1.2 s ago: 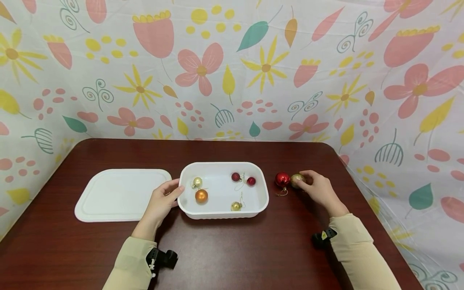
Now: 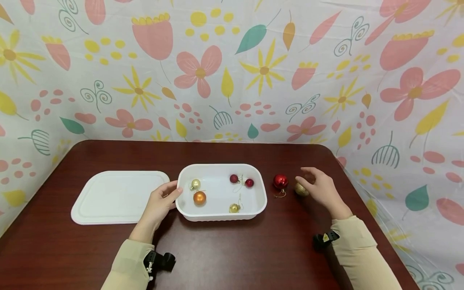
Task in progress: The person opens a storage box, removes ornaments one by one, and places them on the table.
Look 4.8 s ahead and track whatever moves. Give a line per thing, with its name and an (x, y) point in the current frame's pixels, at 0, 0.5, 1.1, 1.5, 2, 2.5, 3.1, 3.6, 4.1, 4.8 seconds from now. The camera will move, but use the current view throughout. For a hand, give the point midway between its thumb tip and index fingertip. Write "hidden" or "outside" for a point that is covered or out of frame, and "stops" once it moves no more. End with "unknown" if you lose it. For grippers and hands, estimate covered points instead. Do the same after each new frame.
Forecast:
right hand: (307, 172) (303, 173) (289, 173) (276, 174) (254, 177) (233, 183) (218, 190) (210, 192) (205, 197) (206, 200)

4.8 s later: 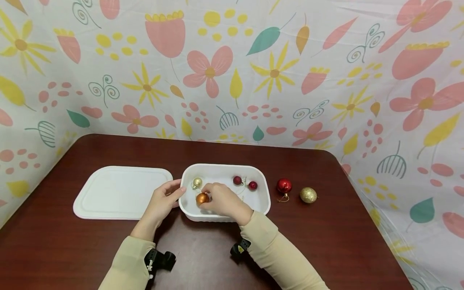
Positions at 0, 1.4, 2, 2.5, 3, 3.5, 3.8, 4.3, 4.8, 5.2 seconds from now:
orange ball ornament: (202, 199) (236, 183) (252, 182) (264, 182) (277, 179) (288, 181) (294, 180) (304, 181) stops
right hand: (209, 201) (240, 184) (256, 183) (268, 182) (280, 178) (290, 179) (298, 180) (308, 181) stops

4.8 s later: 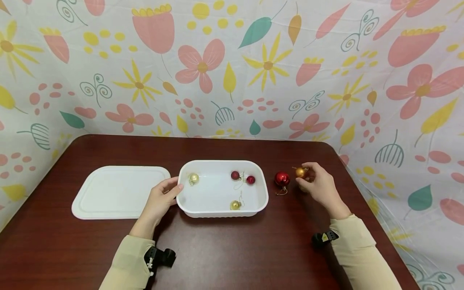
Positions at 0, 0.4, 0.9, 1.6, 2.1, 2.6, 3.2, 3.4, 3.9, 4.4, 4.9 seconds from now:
orange ball ornament: (301, 172) (299, 172) (295, 175) (292, 177) (290, 175) (307, 173) stops
right hand: (307, 172) (305, 172) (302, 175) (299, 177) (301, 176) (304, 175) (300, 173) (296, 171) (284, 171) (267, 169) (248, 171)

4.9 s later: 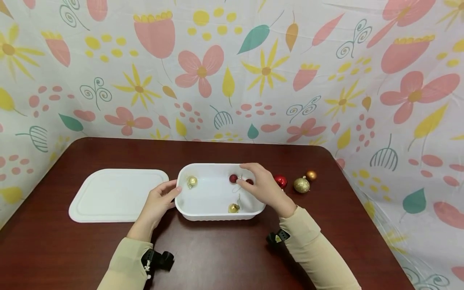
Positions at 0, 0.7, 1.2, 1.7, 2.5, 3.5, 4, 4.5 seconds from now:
right hand: (247, 174) (223, 176) (210, 178) (202, 180) (197, 182) (201, 186) stops

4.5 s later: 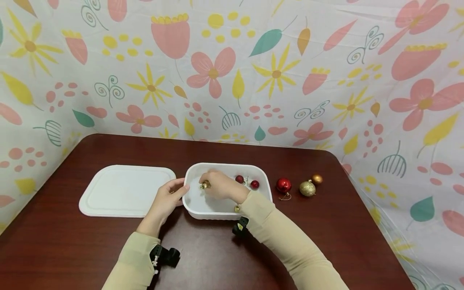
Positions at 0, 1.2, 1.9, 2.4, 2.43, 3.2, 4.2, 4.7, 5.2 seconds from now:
small pale gold ornament: (205, 184) (221, 182) (231, 184) (240, 186) (241, 186) (256, 185) (280, 187) (291, 185) (300, 187)
right hand: (210, 186) (227, 183) (237, 184) (246, 185) (247, 185) (265, 184) (288, 185) (300, 185) (310, 187)

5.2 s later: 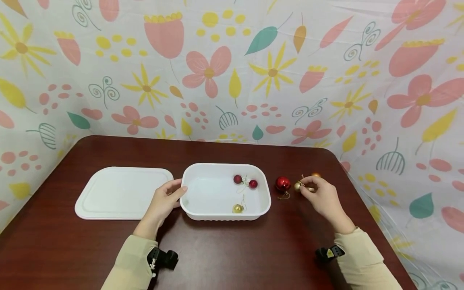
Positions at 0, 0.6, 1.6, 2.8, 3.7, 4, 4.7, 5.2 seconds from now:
right hand: (308, 186) (306, 189) (305, 190) (293, 182) (269, 178) (263, 178) (251, 184) (245, 197)

